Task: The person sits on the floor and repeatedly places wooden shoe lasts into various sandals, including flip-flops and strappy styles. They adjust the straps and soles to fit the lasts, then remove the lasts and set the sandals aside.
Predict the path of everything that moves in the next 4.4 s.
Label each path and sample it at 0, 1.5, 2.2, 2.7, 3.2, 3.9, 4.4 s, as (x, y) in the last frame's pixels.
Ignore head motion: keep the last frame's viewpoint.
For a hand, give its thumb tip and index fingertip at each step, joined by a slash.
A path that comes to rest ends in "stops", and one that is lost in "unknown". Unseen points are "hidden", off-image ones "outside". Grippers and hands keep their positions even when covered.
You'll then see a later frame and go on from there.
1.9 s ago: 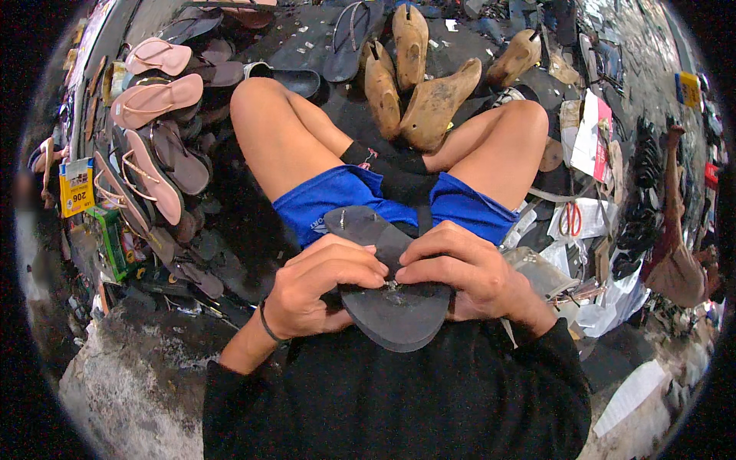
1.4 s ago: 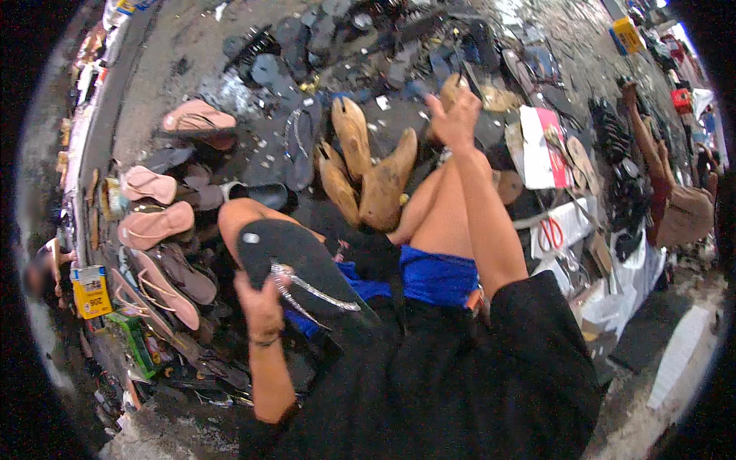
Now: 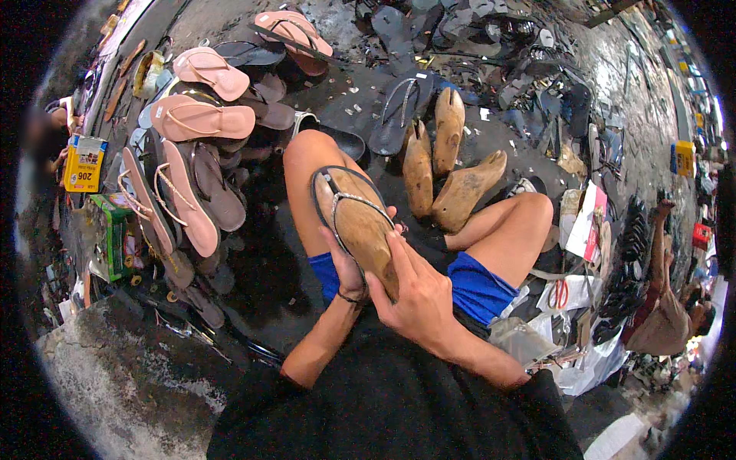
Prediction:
black flip-flop with rhinestone straps: (345, 224) (447, 264) (440, 273) (486, 242) (477, 263) (490, 297) (435, 249)
wooden shoe last: (366, 230) (382, 292) (367, 305) (387, 259) (464, 269) (484, 315) (437, 257)
left hand: (317, 228)/(378, 205) (311, 335)/(378, 270) (361, 335)/(403, 254) (369, 385)/(371, 224) (445, 269)/(430, 232) (433, 342)/(418, 353) (395, 291)/(395, 241)
right hand: (374, 277)/(393, 231) (440, 303)/(421, 310) (446, 330)/(425, 343) (448, 319)/(437, 252) (512, 326)/(470, 240) (537, 356)/(484, 278) (405, 285)/(434, 232)

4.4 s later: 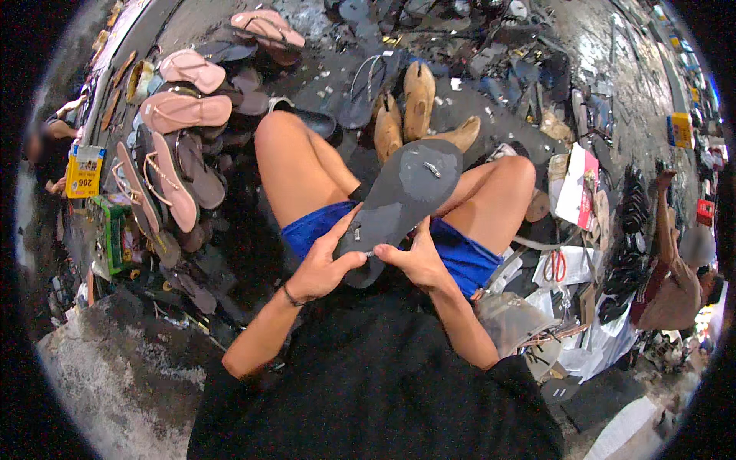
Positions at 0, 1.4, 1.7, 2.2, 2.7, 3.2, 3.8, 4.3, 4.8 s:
black flip-flop with rhinestone straps: (397, 207) (382, 149) (346, 134) (229, 43) (229, 52) stops
black flip-flop with rhinestone straps: (365, 91) (365, 91) (365, 91) (371, 91) (359, 283) (353, 298) (350, 289) (345, 205) (315, 153)
wooden shoe last: (416, 228) (503, 111) stops
wooden shoe last: (458, 136) (458, 136) (458, 136) (458, 136) (458, 136) (458, 136) (458, 136) (447, 147) (383, 239)
left hand: (364, 255)/(363, 207) (381, 132)/(361, 109) (319, 118)/(314, 109) (252, 68)/(239, 60) (361, 298)/(368, 261) (356, 322)/(359, 289) (352, 307)/(347, 286) (353, 232)/(364, 196) (307, 168)/(348, 165)
right hand: (374, 250)/(406, 199) (401, 100)/(413, 71) (376, 112)/(384, 85) (372, 88)/(384, 84) (399, 305)/(388, 256) (388, 330)/(368, 287) (379, 317)/(369, 285) (410, 173)/(457, 148) (416, 275)/(417, 236)

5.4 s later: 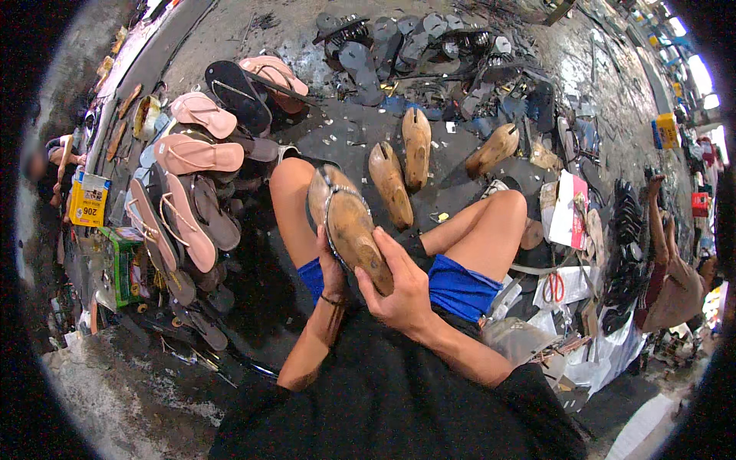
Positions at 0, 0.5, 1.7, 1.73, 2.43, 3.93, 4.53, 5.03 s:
black flip-flop with rhinestone straps: (324, 224) (357, 213) (304, 209) (308, 210) (436, 288) (366, 177) (205, 135) (222, 125)
black flip-flop with rhinestone straps: (360, 72) (360, 72) (360, 72) (360, 72) (360, 72) (360, 72) (356, 77) (312, 126)
wooden shoe last: (351, 230) (372, 198) (348, 219) (353, 214) (462, 311) (442, 202) (441, 187) (441, 187)
left hand: (316, 226)/(357, 213) (371, 196)/(371, 185) (388, 323)/(310, 206) (395, 314)/(311, 204) (412, 310)/(409, 323) (350, 150)/(383, 155) (173, 141)/(165, 138) (299, 140)/(275, 120)
right hand: (361, 273)/(379, 231) (375, 272)/(416, 206) (396, 324)/(405, 249) (388, 324)/(403, 248) (502, 328)/(455, 282) (444, 217)/(454, 203) (357, 119)/(369, 104) (349, 180)/(350, 157)

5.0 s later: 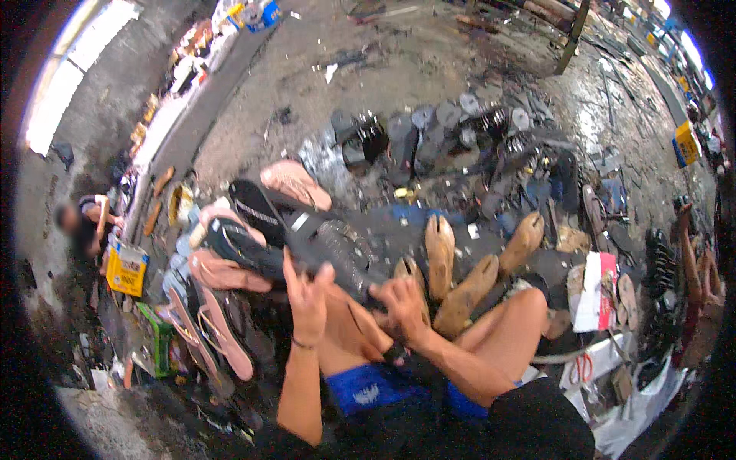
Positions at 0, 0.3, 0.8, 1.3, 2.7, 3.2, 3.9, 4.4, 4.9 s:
black flip-flop with rhinestone straps: (336, 255) (395, 423) (386, 445) (383, 386) (360, 359) (362, 367) (443, 390) (441, 416) (423, 404)
wooden shoe last: (465, 297) (465, 297) (465, 297) (474, 280) (381, 334) (385, 343) (391, 404) (463, 420) (455, 417)
left hand: (322, 279)/(298, 254) (392, 422)/(398, 391) (391, 450)/(389, 436) (389, 384)/(401, 362) (354, 345)/(371, 315) (375, 349)/(381, 328) outside/(368, 411) (409, 413)/(401, 420) (393, 440)/(403, 450)
right hand: (374, 303)/(375, 284) (418, 424)/(423, 386) (418, 449)/(404, 436) (444, 301)/(481, 285) (388, 390)/(407, 359) (394, 412)/(418, 363) (407, 441)/(392, 437) (495, 440)/(456, 387) (485, 449)/(446, 412)

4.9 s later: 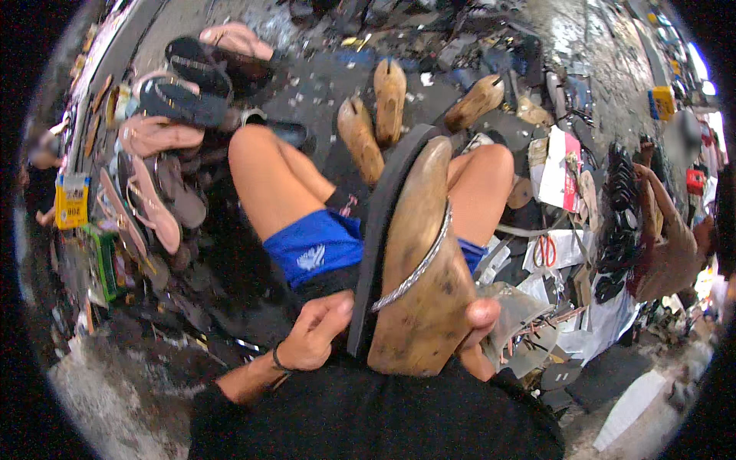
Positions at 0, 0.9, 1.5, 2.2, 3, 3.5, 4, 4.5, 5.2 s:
black flip-flop with rhinestone straps: (377, 236) (309, 135) (167, 122) (140, 142) stops
brown flip-flop: (459, 50) (459, 50) (459, 50) (322, 236) (366, 300) (364, 299) (300, 218) (319, 205) (312, 238)
wooden shoe last: (420, 270) (411, 188) (412, 146) stops
wooden shoe last: (360, 139) (360, 139) (360, 139) (360, 139) (360, 139) (360, 139) (360, 139) (390, 207) (311, 220)
left hand: (345, 300)/(361, 318) (285, 116)/(318, 110) (158, 115)/(144, 114) (321, 222)/(307, 170) (355, 314)/(362, 275) (351, 307)/(369, 276) (310, 237)/(308, 222) (310, 191)/(324, 178) (268, 212)/(314, 197)
right hand: (470, 301)/(407, 259) (423, 213)/(433, 184) (403, 71)/(417, 65) (387, 255)/(392, 207) (396, 317)/(379, 274) (408, 316)/(378, 280) (364, 201)/(369, 166) (428, 229)/(406, 212) (337, 266)/(349, 217)

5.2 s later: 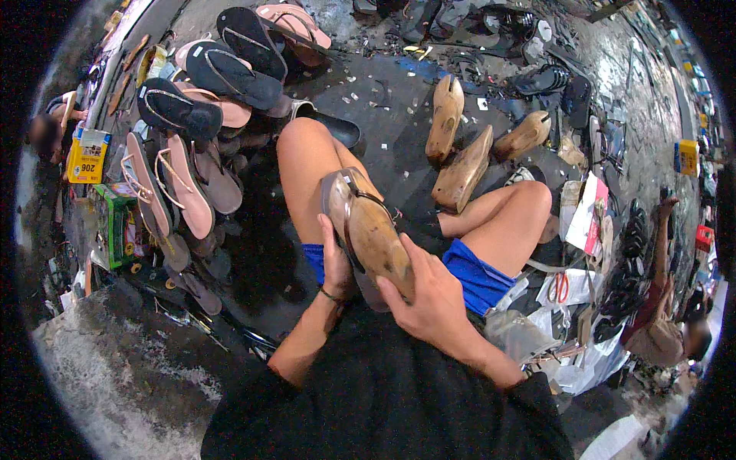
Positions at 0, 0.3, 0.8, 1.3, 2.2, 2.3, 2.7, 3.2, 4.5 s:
brown flip-flop: (345, 239) (326, 205) (362, 156) (403, 209) (428, 236) (427, 256) (401, 253) (329, 199) (165, 132)
wooden shoe last: (370, 233) (347, 210) (386, 164) (381, 244) (464, 284) (464, 302) (457, 297) (378, 230) (397, 131)
left hand: (315, 211)/(361, 202) (310, 202)/(354, 189) (387, 175)/(388, 151) (344, 297)/(385, 215) (422, 274)/(406, 264) (425, 299)/(409, 308) (390, 326)/(394, 339) (337, 217)/(399, 206) (193, 113)/(187, 109)
right hand: (385, 281)/(406, 235) (361, 252)/(383, 211) (388, 252)/(433, 182) (430, 284)/(402, 260) (505, 321)/(453, 253) (508, 335)/(463, 269) (493, 361)/(450, 290) (400, 284)/(423, 216) (571, 133)/(581, 138)

